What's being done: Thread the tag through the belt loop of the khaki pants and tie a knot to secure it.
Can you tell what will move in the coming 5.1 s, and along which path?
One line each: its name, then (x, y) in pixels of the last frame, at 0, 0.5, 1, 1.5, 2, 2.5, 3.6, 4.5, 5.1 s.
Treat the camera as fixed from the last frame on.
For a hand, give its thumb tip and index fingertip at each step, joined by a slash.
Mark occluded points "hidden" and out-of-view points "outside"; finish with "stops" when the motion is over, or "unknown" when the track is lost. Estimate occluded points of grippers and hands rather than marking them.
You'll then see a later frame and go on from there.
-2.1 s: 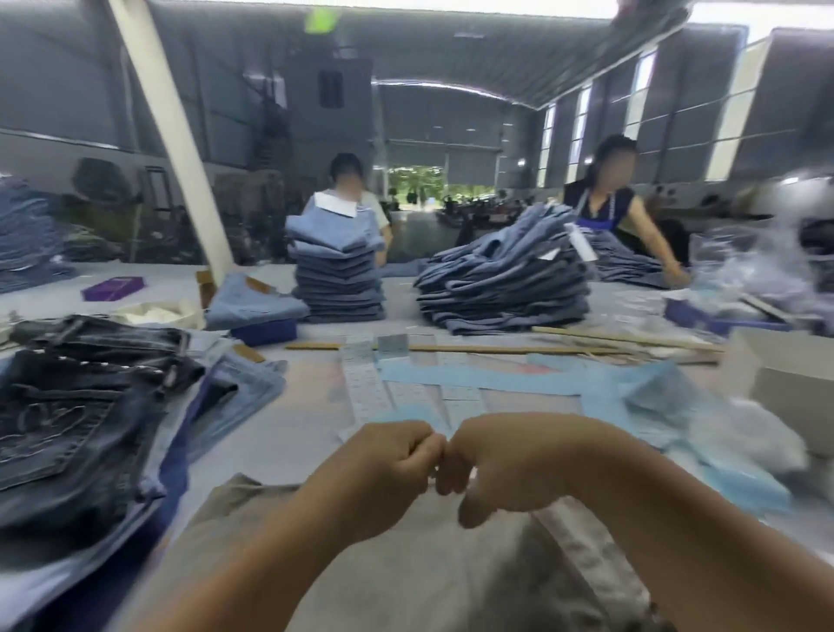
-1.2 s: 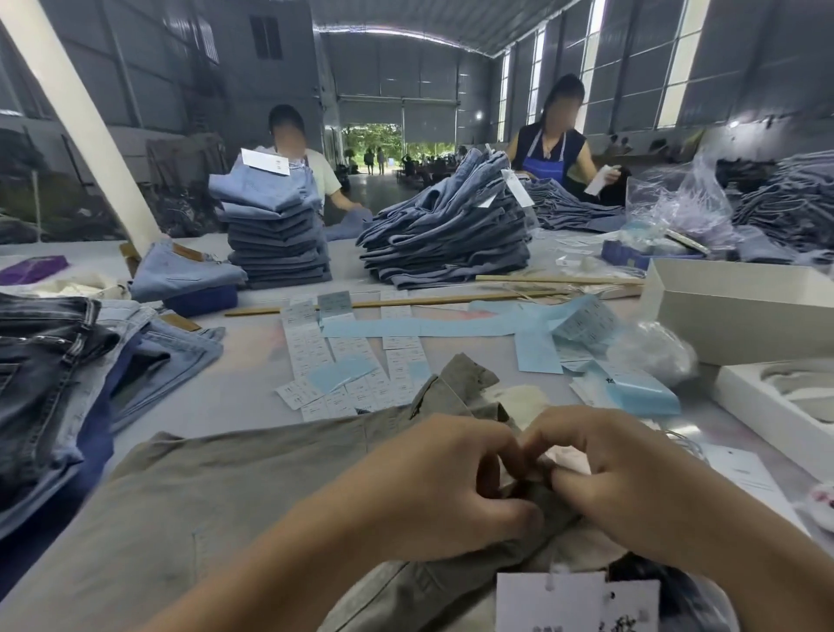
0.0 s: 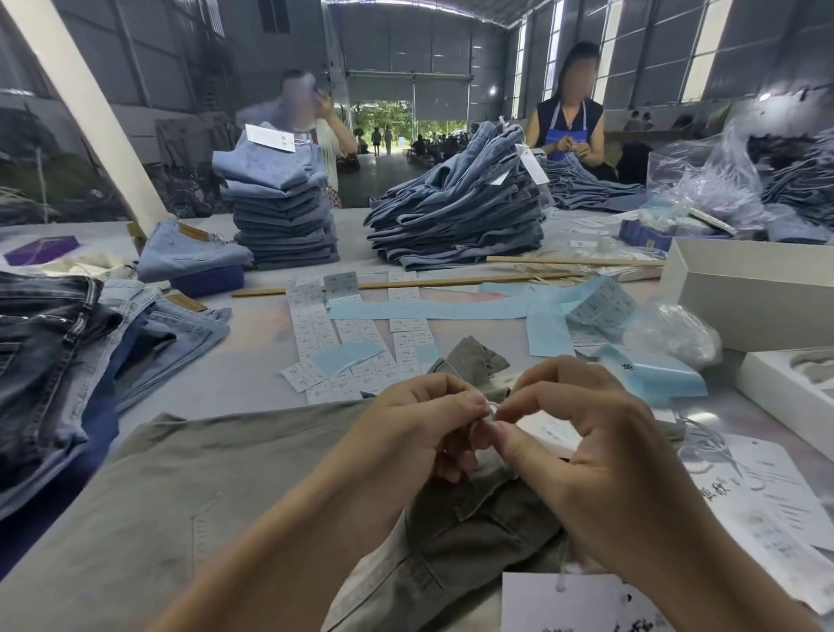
long white printed hang tags: (550, 433) (550, 437) (558, 447) (544, 453) (561, 456) (566, 462) hidden (609, 447) (516, 404)
white tag string: (493, 412) (500, 424) (505, 443) (498, 437) (509, 447) (518, 452) (578, 384) (524, 418) (475, 347)
left hand: (496, 401)/(498, 426) (492, 413)/(496, 438) (491, 425)/(498, 450) (492, 421)/(497, 446) (479, 421)/(471, 438) (489, 425)/(492, 442) (578, 414)/(578, 429) (525, 400)/(528, 402) (489, 365)/(492, 363)
right hand: (484, 435)/(493, 440) (500, 426)/(489, 431) (503, 438)/(508, 461) (481, 446)/(484, 461) (517, 459)/(534, 482) (532, 469)/(503, 460) (592, 372)/(588, 368) (523, 440)/(518, 392) (503, 363)/(494, 368)

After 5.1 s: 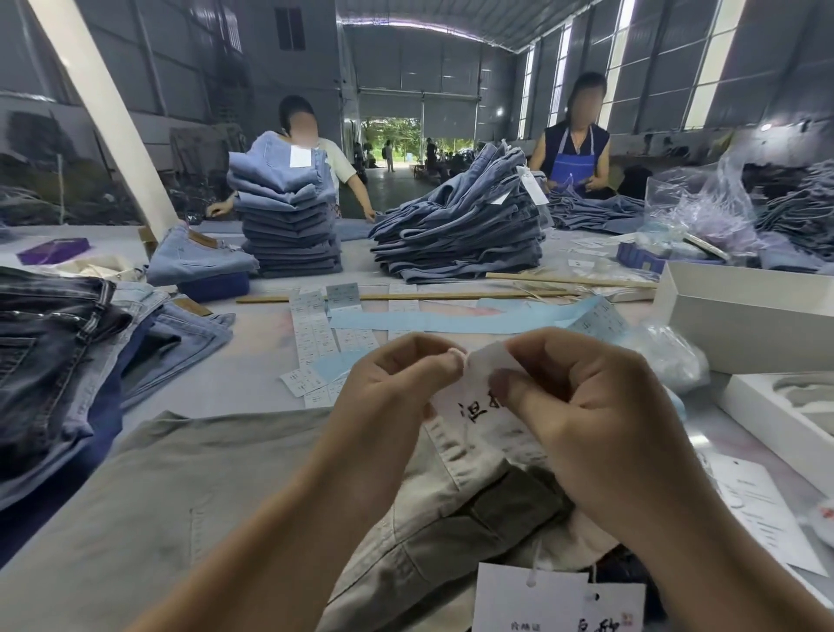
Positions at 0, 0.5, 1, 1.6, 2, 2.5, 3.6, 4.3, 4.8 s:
khaki pants: (254, 489) (254, 489) (254, 489) (254, 489) (254, 489) (254, 489) (254, 489) (397, 530) (373, 529)
long white printed hang tags: (493, 407) (483, 420) (500, 409) (593, 395) (704, 458) (796, 521) (732, 499) (757, 519) (757, 519)
white tag string: (459, 354) (410, 358) (399, 350) (509, 408) (643, 383) (698, 449) (704, 451) (695, 450) (695, 450)
left hand: (471, 371)/(473, 369) (392, 345)/(400, 353) (396, 343)/(401, 348) (528, 345)/(550, 358) (645, 359)/(655, 364) (670, 416)/(678, 432) (669, 434)/(687, 446) (534, 374)/(511, 365) (443, 372)/(421, 406)
right hand: (483, 370)/(474, 372) (486, 371)/(477, 376) (516, 363)/(503, 367) (599, 338)/(589, 340) (698, 381)/(684, 378) (785, 485)/(777, 445) (713, 514)/(709, 487) (566, 427)/(560, 422) (472, 448)/(488, 399)

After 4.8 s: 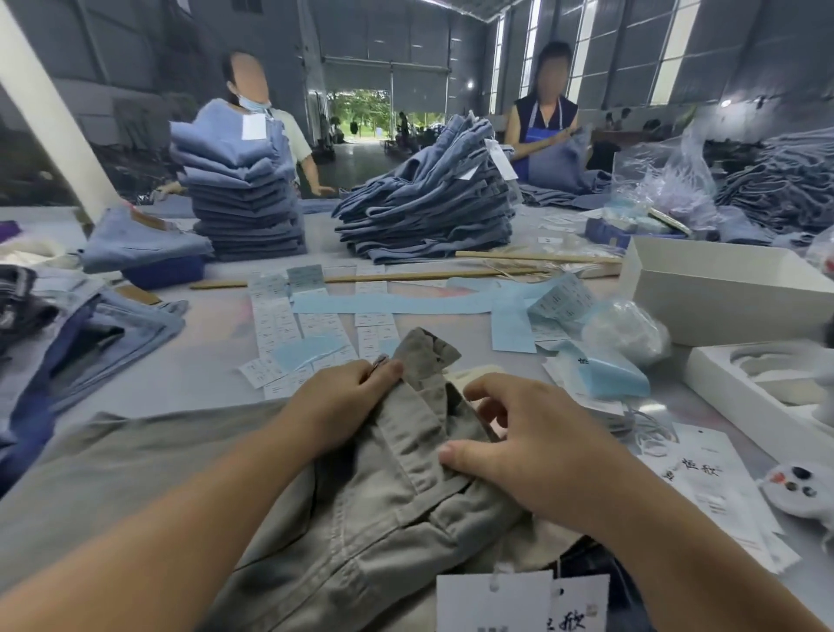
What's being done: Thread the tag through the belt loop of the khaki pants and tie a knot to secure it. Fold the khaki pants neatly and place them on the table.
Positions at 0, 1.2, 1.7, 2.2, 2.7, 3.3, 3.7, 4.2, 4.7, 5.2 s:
khaki pants: (339, 521) (238, 403) (12, 395) outside outside outside outside outside outside outside
off-white pants: (534, 545) (534, 545) (173, 413) outside (55, 407) outside (60, 436) (92, 437) (124, 459) (100, 464)
left hand: (402, 359)/(382, 395) (84, 306)/(141, 265) outside outside outside outside outside outside outside outside
right hand: (430, 443)/(448, 387) (207, 282)/(122, 195) outside outside outside outside outside outside (56, 325)/(56, 334) (61, 310)/(50, 306)

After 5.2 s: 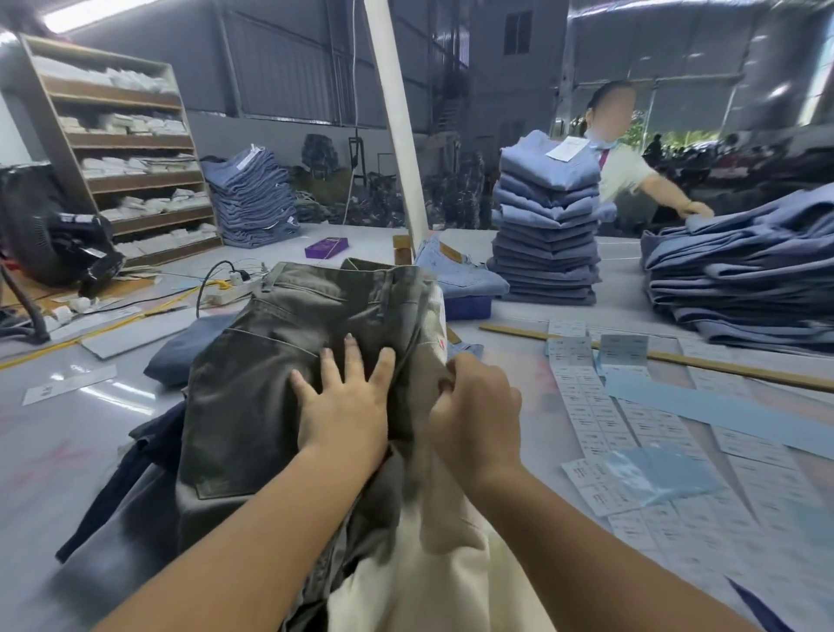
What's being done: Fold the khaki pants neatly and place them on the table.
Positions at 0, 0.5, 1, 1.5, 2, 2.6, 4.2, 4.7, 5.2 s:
khaki pants: (293, 417) (282, 437) (337, 489) (337, 547) (342, 600) outside (319, 444) (301, 430) (299, 392)
off-white pants: (437, 554) (485, 621) outside outside outside outside (484, 608) stops
left hand: (371, 397)/(381, 339) (345, 393)/(372, 344) (464, 486)/(459, 448) (488, 542)/(477, 533) outside outside/(649, 583) (249, 272)/(245, 241) (229, 307)/(255, 296) (238, 307)/(258, 318)
right hand: (458, 385)/(448, 378) (528, 469)/(526, 470) (630, 615)/(650, 618) outside (692, 572)/(711, 564) outside (374, 346)/(361, 280) (340, 323)/(328, 288) (296, 288)/(284, 283)

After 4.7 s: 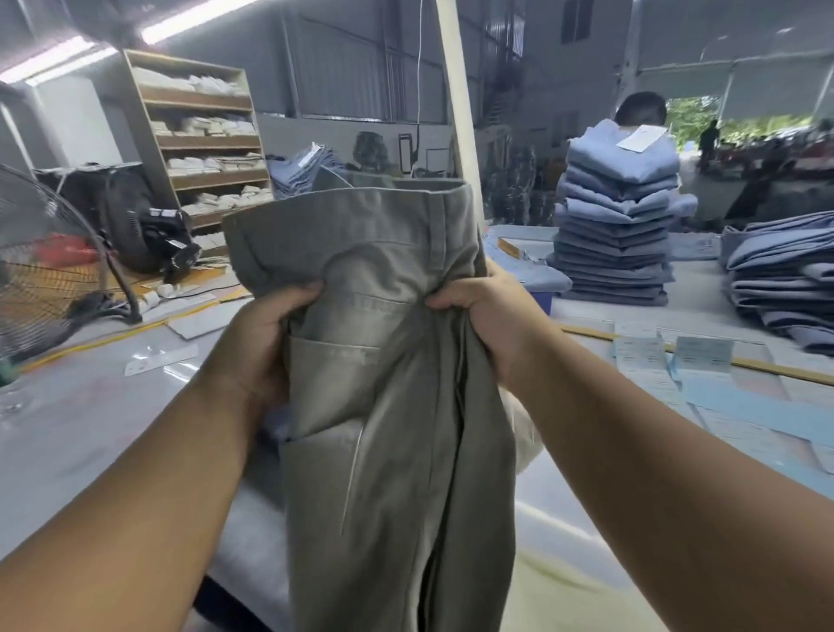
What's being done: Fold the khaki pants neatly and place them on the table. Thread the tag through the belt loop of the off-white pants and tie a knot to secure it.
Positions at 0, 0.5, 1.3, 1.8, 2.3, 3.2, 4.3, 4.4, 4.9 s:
khaki pants: (391, 410) (387, 375) (372, 401) (378, 381) (439, 440) stops
off-white pants: (567, 599) (567, 599) (567, 599) (567, 599) outside outside outside outside outside
left hand: (330, 291)/(354, 281) (329, 293)/(349, 303) (368, 328)/(331, 309) (412, 424)/(371, 378) outside unknown
right hand: (429, 310)/(416, 276) (392, 274)/(380, 269) (384, 377)/(410, 321) (423, 527)/(419, 437) outside unknown

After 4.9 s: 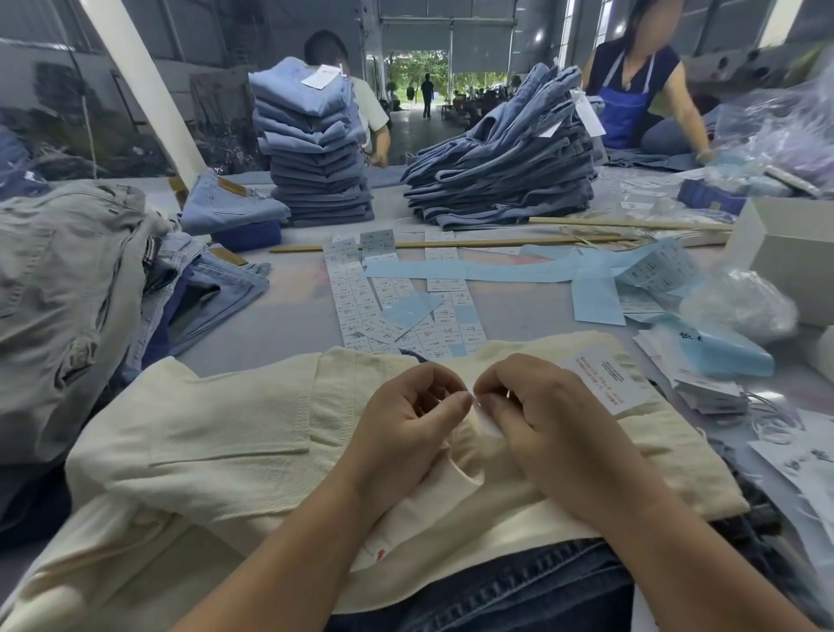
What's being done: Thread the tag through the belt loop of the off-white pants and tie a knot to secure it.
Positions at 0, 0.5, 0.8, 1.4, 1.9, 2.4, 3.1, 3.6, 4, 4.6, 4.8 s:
off-white pants: (358, 463) (355, 462) (350, 459) (350, 461) (346, 447) stops
small white hang tag: (486, 420) (495, 414) (483, 428) (491, 420) (558, 425) (580, 413) (619, 394) (632, 389) (621, 394) stops
white tag string: (473, 397) (448, 380) (423, 407) (455, 420) (519, 387) (518, 401) (566, 354) (588, 340) (592, 342) (593, 327) (593, 328)
left hand: (473, 399)/(473, 408) (433, 388)/(430, 394) (428, 378)/(429, 388) (429, 380)/(427, 389) (504, 406)/(502, 419) (482, 356)/(497, 393) (543, 335)/(563, 358) (602, 360)/(617, 367) (602, 370)/(601, 374) (598, 354)/(598, 356) (598, 345)/(603, 344)
right hand: (484, 392)/(475, 401) (502, 377)/(491, 383) (491, 406)/(485, 411) (471, 410)/(469, 419) (539, 384)/(542, 402) (534, 420)/(536, 422) (592, 345)/(586, 346) (610, 326)/(607, 318) (629, 356)/(594, 329) (595, 357)/(596, 361) (602, 353)/(598, 354)

